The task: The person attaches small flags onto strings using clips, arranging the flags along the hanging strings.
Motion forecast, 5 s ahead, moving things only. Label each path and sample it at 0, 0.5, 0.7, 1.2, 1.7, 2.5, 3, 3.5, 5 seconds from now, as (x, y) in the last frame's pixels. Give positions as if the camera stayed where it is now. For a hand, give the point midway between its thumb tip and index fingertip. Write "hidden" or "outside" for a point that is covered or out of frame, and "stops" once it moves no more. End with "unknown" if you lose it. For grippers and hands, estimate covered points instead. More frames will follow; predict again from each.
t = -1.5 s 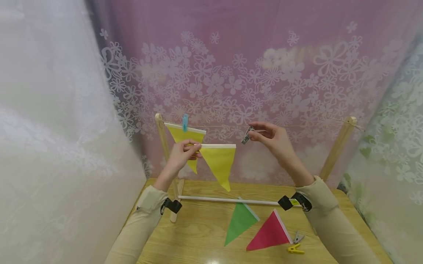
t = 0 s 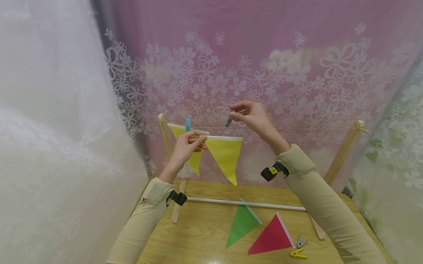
gray clothespin: (230, 120) (228, 121) (227, 123) (230, 128) stops
right hand: (235, 112) (232, 113) (232, 115) (234, 119) (233, 121) (233, 123) (232, 124) (231, 123) (234, 125)

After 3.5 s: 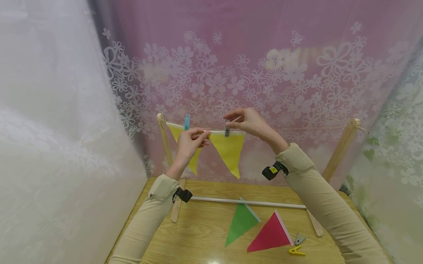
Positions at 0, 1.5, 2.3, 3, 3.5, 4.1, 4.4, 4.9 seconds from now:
left hand: (214, 132) (208, 134) (215, 142) (227, 167) (238, 184) (246, 209) (247, 221) (247, 225)
right hand: (229, 122) (232, 124) (257, 123) (285, 162) (294, 189) (299, 224) (300, 237) (299, 244)

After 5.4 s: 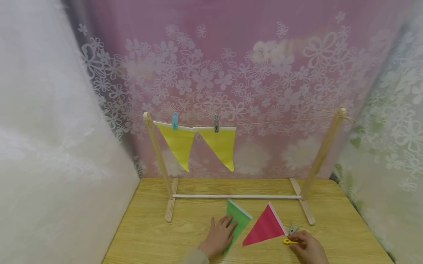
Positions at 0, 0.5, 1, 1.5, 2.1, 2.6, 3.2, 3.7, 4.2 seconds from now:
green triangular flag: (236, 223) (237, 226) (236, 227) (233, 232) (237, 232) (233, 223) (241, 210) (248, 207) (255, 199)
yellow clothespin: (290, 241) (289, 241) (291, 243) (291, 245) (294, 241) (292, 233) (290, 224) (291, 210) (293, 196)
left hand: (240, 228) (241, 216) (239, 208) (230, 207) (228, 213) (228, 201) (233, 194) (238, 189) (244, 182)
right hand: (292, 240) (293, 241) (298, 243) (297, 246) (300, 235) (297, 225) (296, 216) (297, 203) (298, 189)

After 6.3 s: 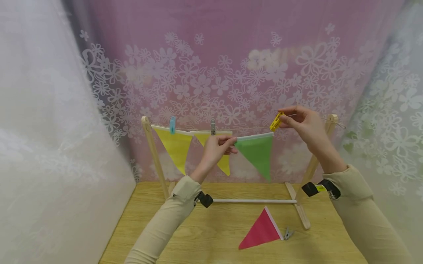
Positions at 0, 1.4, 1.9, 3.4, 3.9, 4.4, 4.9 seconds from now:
yellow clothespin: (276, 122) (253, 127) stops
left hand: (242, 138) (241, 135) (241, 133) (239, 134) (235, 134) (233, 134) (231, 137)
right hand: (282, 115) (256, 119) (255, 119) (254, 121) (255, 121) (257, 121) (271, 114)

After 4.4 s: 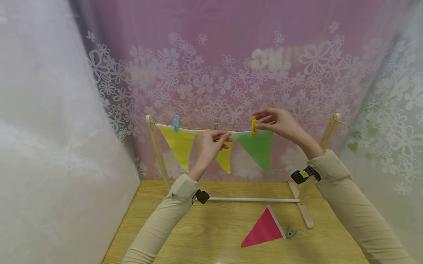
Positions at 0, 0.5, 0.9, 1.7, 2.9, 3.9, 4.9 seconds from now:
left hand: (235, 133) (233, 137) (238, 148) (259, 183) (266, 229) (262, 235) (254, 211)
right hand: (259, 120) (273, 113) (296, 123) (305, 180) (292, 224) (293, 228) (298, 230)

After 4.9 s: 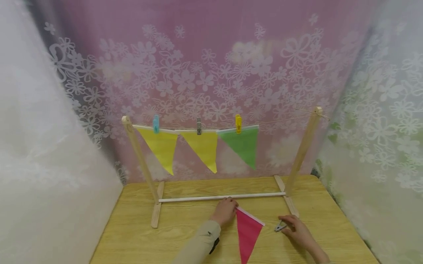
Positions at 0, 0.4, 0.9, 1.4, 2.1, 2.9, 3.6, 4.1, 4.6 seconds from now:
red triangular flag: (248, 232) (251, 234) (252, 236) (253, 234) (251, 224) (258, 207) (276, 194) (284, 176) (292, 163)
gray clothespin: (281, 227) (276, 226) (278, 221) (281, 217) (280, 207) (288, 194) (298, 180) (311, 162) (320, 140)
left hand: (242, 207) (240, 210) (240, 213) (238, 212) (239, 203) (245, 192) (259, 178) (265, 163) (272, 149)
right hand: (284, 223) (283, 224) (284, 219) (285, 210) (285, 199) (293, 187) (304, 174) (318, 158) (326, 135)

